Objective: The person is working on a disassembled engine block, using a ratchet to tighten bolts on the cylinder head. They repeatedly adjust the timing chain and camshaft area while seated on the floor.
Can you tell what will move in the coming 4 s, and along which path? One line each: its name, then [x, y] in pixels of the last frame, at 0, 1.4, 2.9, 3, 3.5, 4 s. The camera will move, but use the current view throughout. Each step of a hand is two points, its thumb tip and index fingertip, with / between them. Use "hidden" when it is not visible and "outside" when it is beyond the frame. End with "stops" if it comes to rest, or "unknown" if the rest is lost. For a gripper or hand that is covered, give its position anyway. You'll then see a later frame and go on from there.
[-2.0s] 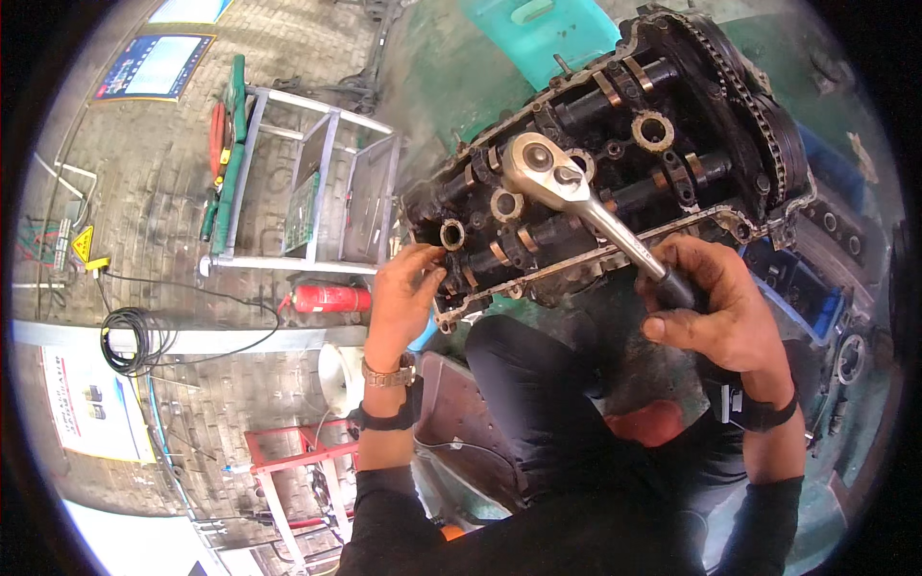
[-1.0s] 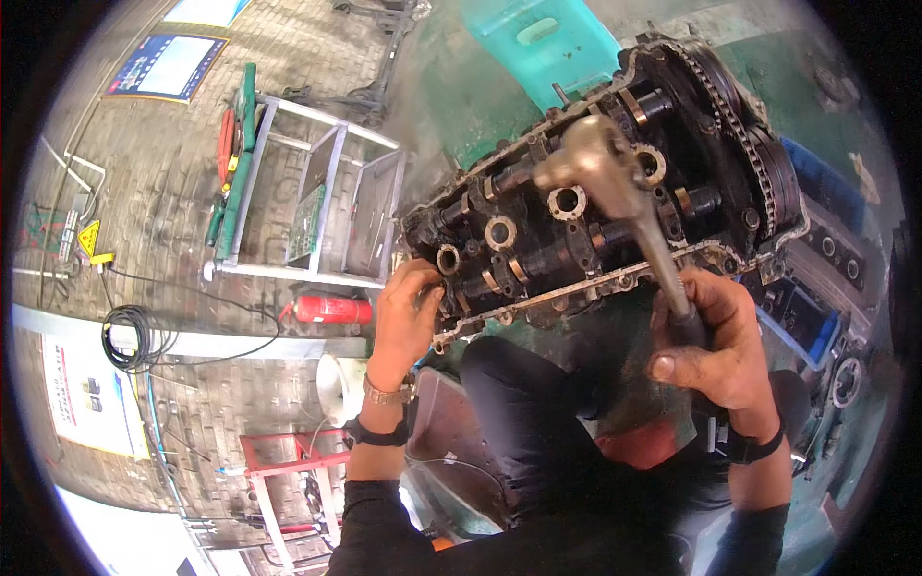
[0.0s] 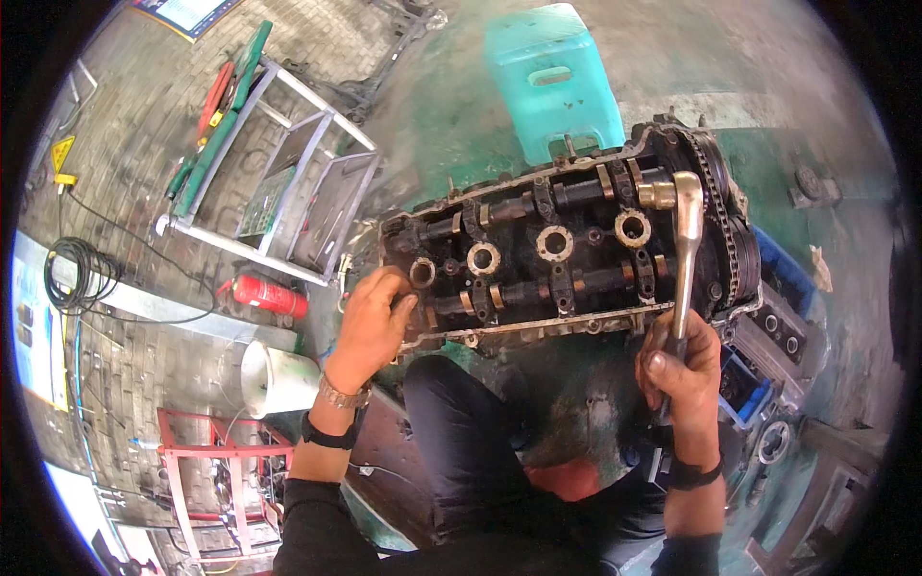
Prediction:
chrome ratchet wrench with black grip and socket: [684, 281] [669, 286] hidden [663, 285] [660, 284] [654, 286]

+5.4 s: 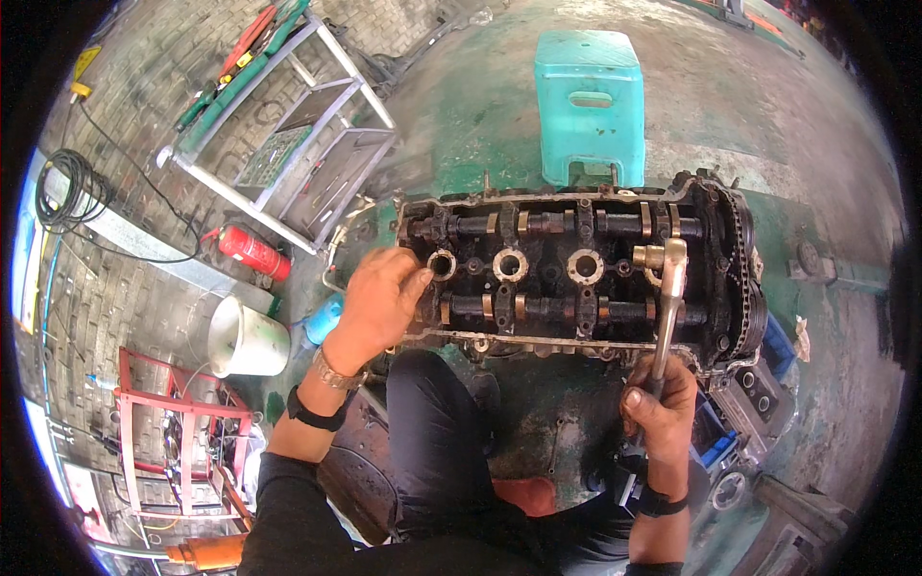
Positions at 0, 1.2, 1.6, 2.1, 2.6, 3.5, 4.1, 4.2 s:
chrome ratchet wrench with black grip and socket: [666, 328] [656, 329] [657, 330] [634, 330] [601, 310] [691, 507] [658, 493] [658, 493]
left hand: [424, 280]/[418, 272] [431, 288]/[421, 281] [415, 278]/[407, 273] [519, 354]/[522, 335] [547, 361]/[533, 339] [499, 274]/[496, 261] [483, 262]/[482, 247] [482, 262]/[482, 247]
right hand: [624, 390]/[637, 377] [614, 394]/[629, 378] [614, 394]/[629, 380] [601, 390]/[606, 371] [579, 380]/[586, 363] [677, 496]/[677, 499] [645, 487]/[644, 491] [644, 488]/[643, 492]

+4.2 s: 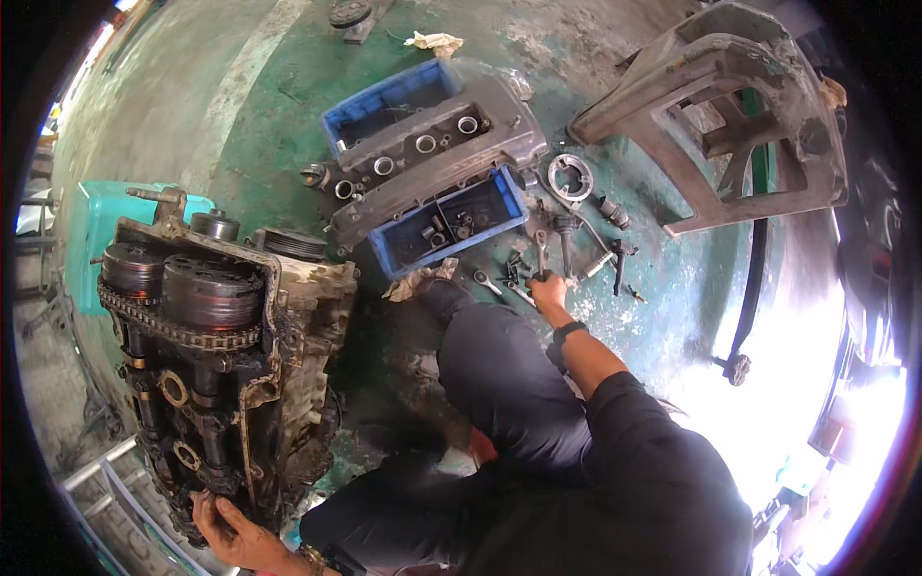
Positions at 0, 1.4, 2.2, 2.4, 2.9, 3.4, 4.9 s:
chrome ratchet wrench with black grip and socket: [542, 262] [543, 266] [550, 266] [556, 216] [322, 341] [180, 373] [198, 368]
left hand: [212, 498]/[201, 492] [208, 500]/[198, 493] [216, 490]/[209, 485] [225, 486]/[216, 483] [233, 470]/[223, 472] [233, 466]/[225, 471] [220, 477]/[215, 476]
right hand: [529, 279]/[534, 277] [529, 283]/[535, 279] [537, 284]/[538, 279] [541, 241]/[541, 239] [367, 412]/[358, 370] [192, 397]/[203, 382] [219, 392]/[229, 385]

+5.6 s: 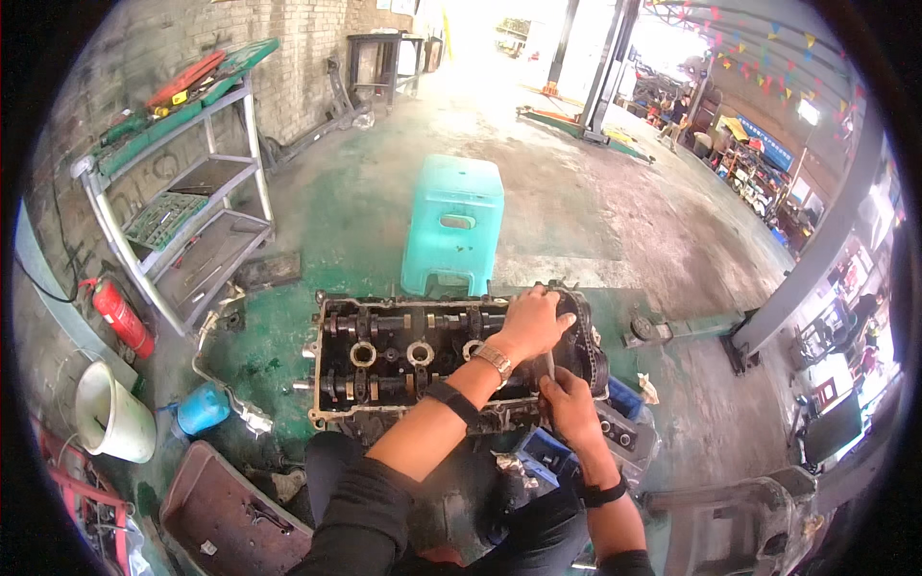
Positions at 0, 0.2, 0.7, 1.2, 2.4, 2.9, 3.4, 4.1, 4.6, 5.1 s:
chrome ratchet wrench with black grip and socket: [550, 360] [551, 360] [565, 366] [568, 350] [571, 345] [576, 340] [583, 334] [568, 294] [548, 279] [498, 285]
left hand: [568, 317]/[552, 300] [563, 319]/[550, 310] [560, 315]/[549, 320] [553, 306]/[532, 324] [551, 302]/[531, 318] [550, 304]/[535, 317] [546, 311]/[544, 307] [555, 303]/[534, 315] [546, 320]/[538, 308] [539, 330]/[549, 314]
right hand: [543, 378]/[539, 382] [544, 382]/[542, 379] [565, 403]/[580, 378] [587, 370]/[595, 361] [604, 346]/[606, 340] [618, 332]/[621, 329] [623, 321]/[628, 316] [589, 245]/[598, 254] [545, 227]/[553, 215] [469, 252]/[464, 244]

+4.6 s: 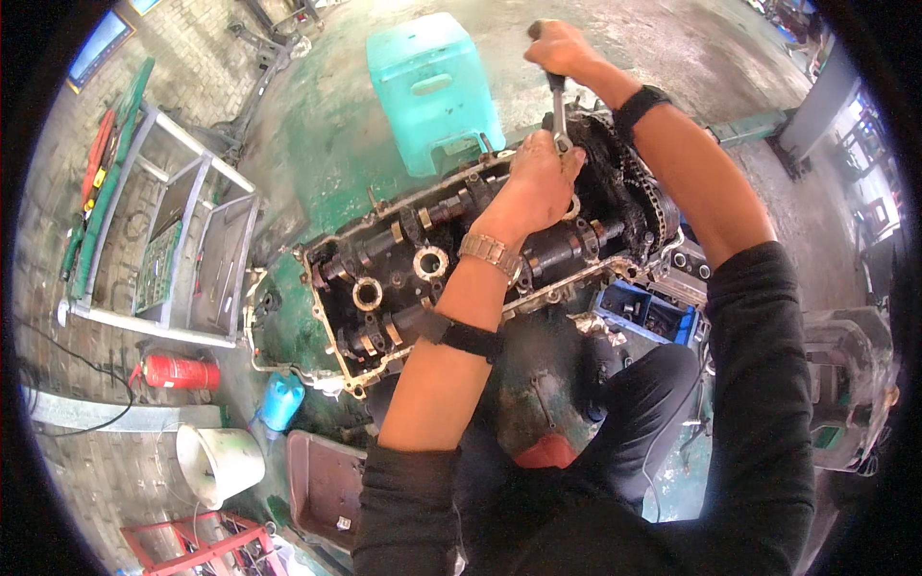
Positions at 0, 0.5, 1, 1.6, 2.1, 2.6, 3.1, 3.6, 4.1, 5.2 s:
chrome ratchet wrench with black grip and socket: [558, 108] [494, 138] [620, 93] [634, 181] [609, 225] [588, 224] [602, 222] [626, 182] [616, 173] [728, 212]
left hand: [574, 159]/[559, 147] [569, 175]/[575, 152] [545, 131]/[558, 164] [560, 152]/[553, 149] [576, 168]/[579, 149] [561, 165]/[566, 144] [563, 164]/[560, 149] [564, 156]/[553, 148] [532, 142]/[536, 153] [528, 169]/[516, 166]
right hand: [528, 50]/[532, 33] [441, 114]/[430, 107] outside [708, 205]/[698, 172] [625, 271]/[618, 249] [590, 283]/[601, 245] [616, 266]/[623, 232] [659, 208]/[662, 186] [640, 194]/[654, 172] [692, 217]/[690, 225]

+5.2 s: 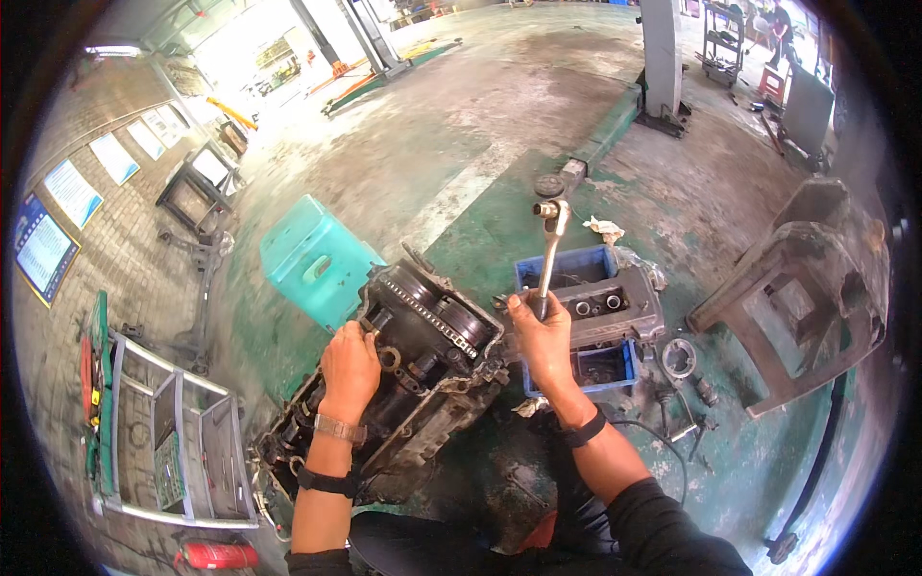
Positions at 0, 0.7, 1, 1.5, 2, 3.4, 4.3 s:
chrome ratchet wrench with black grip and socket: [547, 266] [534, 271] [529, 273] [522, 272] [532, 273] stops
right hand: [511, 299]/[516, 304] [500, 306]/[505, 312] [495, 307]/[501, 308] [493, 307]/[498, 312] [499, 303]/[504, 305] stops

